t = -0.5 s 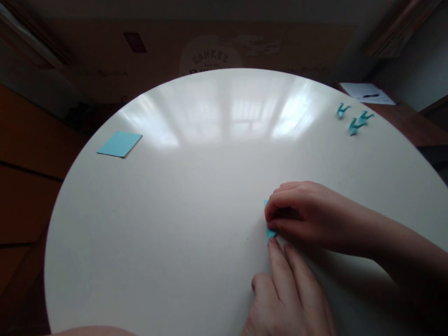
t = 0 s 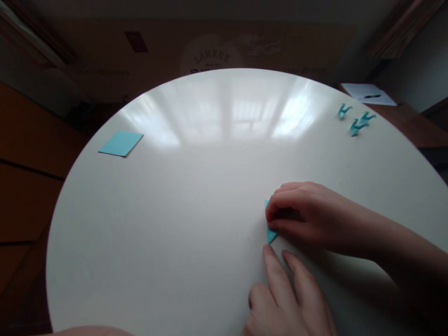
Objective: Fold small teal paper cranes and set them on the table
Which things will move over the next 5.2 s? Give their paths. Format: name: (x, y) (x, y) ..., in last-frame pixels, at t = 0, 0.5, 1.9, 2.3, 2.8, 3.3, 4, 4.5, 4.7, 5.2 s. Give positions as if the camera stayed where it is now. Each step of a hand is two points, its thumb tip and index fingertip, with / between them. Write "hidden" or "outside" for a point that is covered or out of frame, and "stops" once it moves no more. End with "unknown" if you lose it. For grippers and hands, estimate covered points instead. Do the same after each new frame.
partly folded teal paper: (271, 224) (270, 224) (270, 224) (270, 223) (269, 224) (269, 222) (267, 215) (266, 229) (266, 236) (267, 249)
right hand: (274, 223)/(274, 229) (273, 222)/(273, 229) (272, 221)/(273, 228) (273, 222)/(274, 229) (273, 221)/(273, 227) (272, 222)/(275, 228) (271, 221)/(276, 228) (270, 229)/(267, 230) (266, 232)/(266, 227) (270, 248)/(273, 244)

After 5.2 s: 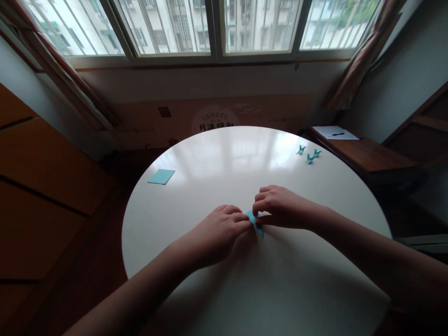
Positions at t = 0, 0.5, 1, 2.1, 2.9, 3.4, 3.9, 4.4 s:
left hand: (238, 230)/(258, 231) (249, 243)/(258, 235) (250, 244)/(256, 237) (250, 240)/(258, 233) (252, 229)/(258, 228) stops
right hand: (256, 223)/(258, 222) (265, 227)/(266, 229) (268, 232)/(265, 237) (265, 229)/(259, 229) (265, 226)/(261, 230) (268, 228)/(266, 232) (269, 225)/(272, 232) (263, 223)/(265, 229)

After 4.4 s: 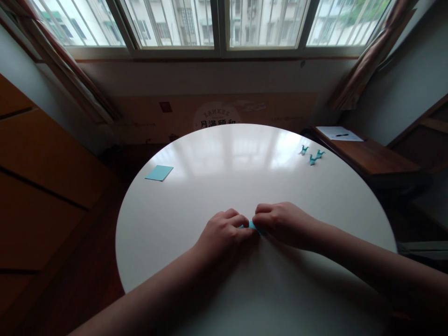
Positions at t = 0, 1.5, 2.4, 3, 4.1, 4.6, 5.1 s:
partly folded teal paper: (253, 226) (251, 211) (245, 191) (239, 200) (245, 184) (242, 173) (249, 188)
left hand: (249, 235)/(255, 235) (244, 220)/(244, 213) (244, 199)/(241, 196) (245, 193)/(241, 197) (243, 178)/(241, 176) (246, 178)/(245, 185) (251, 191)/(246, 195)
right hand: (263, 227)/(265, 233) (260, 213)/(260, 214) (254, 185)/(255, 191) (252, 191)/(252, 193) (254, 185)/(254, 186) (247, 189)/(247, 191) (249, 184)/(251, 182)

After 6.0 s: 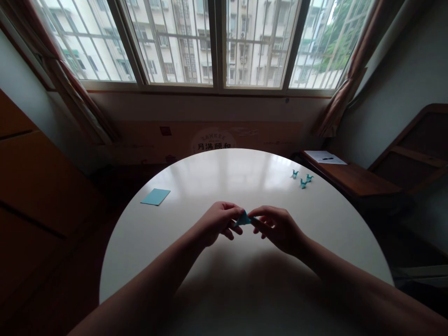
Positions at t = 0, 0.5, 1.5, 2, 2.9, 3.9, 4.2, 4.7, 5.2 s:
partly folded teal paper: (244, 219) (246, 220) (247, 218) (247, 223) (246, 225) (255, 229) (247, 218) (255, 227) (254, 229)
left hand: (248, 212)/(245, 219) (248, 212)/(248, 219) (250, 210)/(249, 216) (252, 214)/(251, 221) (249, 217)/(250, 224) (254, 219)/(256, 228) (247, 209)/(247, 215) (254, 219)/(255, 227) (254, 220)/(255, 228)
right hand: (252, 224)/(248, 221) (253, 223)/(251, 216) (254, 221)/(255, 216) (252, 223)/(253, 219) (249, 222)/(251, 224) (254, 224)/(257, 227) (256, 224)/(261, 228) (254, 222)/(259, 224) (255, 229)/(257, 232)

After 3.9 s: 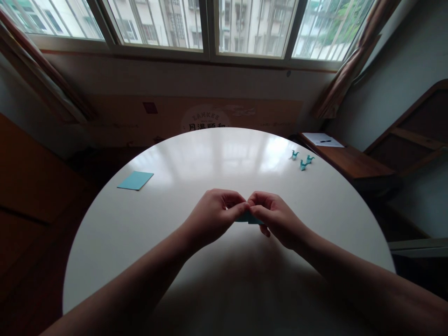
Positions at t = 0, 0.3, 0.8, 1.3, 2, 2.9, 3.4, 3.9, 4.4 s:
partly folded teal paper: (249, 217) (240, 204) (249, 215) (248, 217) (231, 192) (251, 200) (250, 200) (249, 203) (247, 205)
left hand: (249, 206)/(250, 215) (239, 194)/(240, 200) (249, 205)/(250, 214) (249, 207)/(249, 215) (234, 185)/(232, 192) (250, 195)/(250, 204) (249, 196)/(251, 204) (248, 198)/(250, 206) (248, 200)/(251, 207)
right hand: (248, 211)/(251, 214) (251, 212)/(256, 216) (248, 209)/(254, 211) (249, 217)/(252, 220) (255, 212)/(264, 223) (254, 201)/(254, 191) (252, 202)/(252, 190) (249, 201)/(253, 204) (251, 200)/(247, 202)

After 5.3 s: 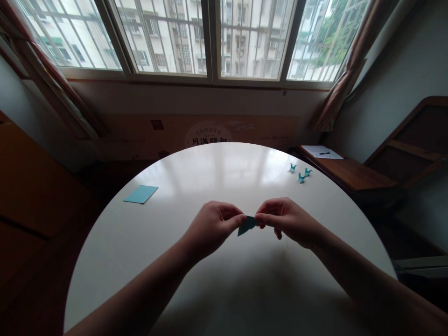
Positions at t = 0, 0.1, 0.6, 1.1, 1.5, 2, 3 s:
partly folded teal paper: (247, 224) (247, 225) (247, 225) (245, 221) (244, 216) (251, 203) (248, 211)
left hand: (248, 217)/(250, 226) (248, 218)/(250, 226) (250, 218)/(247, 226) (247, 215)/(244, 222) (242, 210)/(242, 217) (244, 201)/(242, 207) (246, 211)/(243, 216)
right hand: (253, 218)/(253, 222) (252, 218)/(254, 224) (254, 220)/(256, 225) (253, 218)/(255, 223) (254, 209)/(256, 216) (254, 209)/(255, 210) (246, 212)/(246, 216)

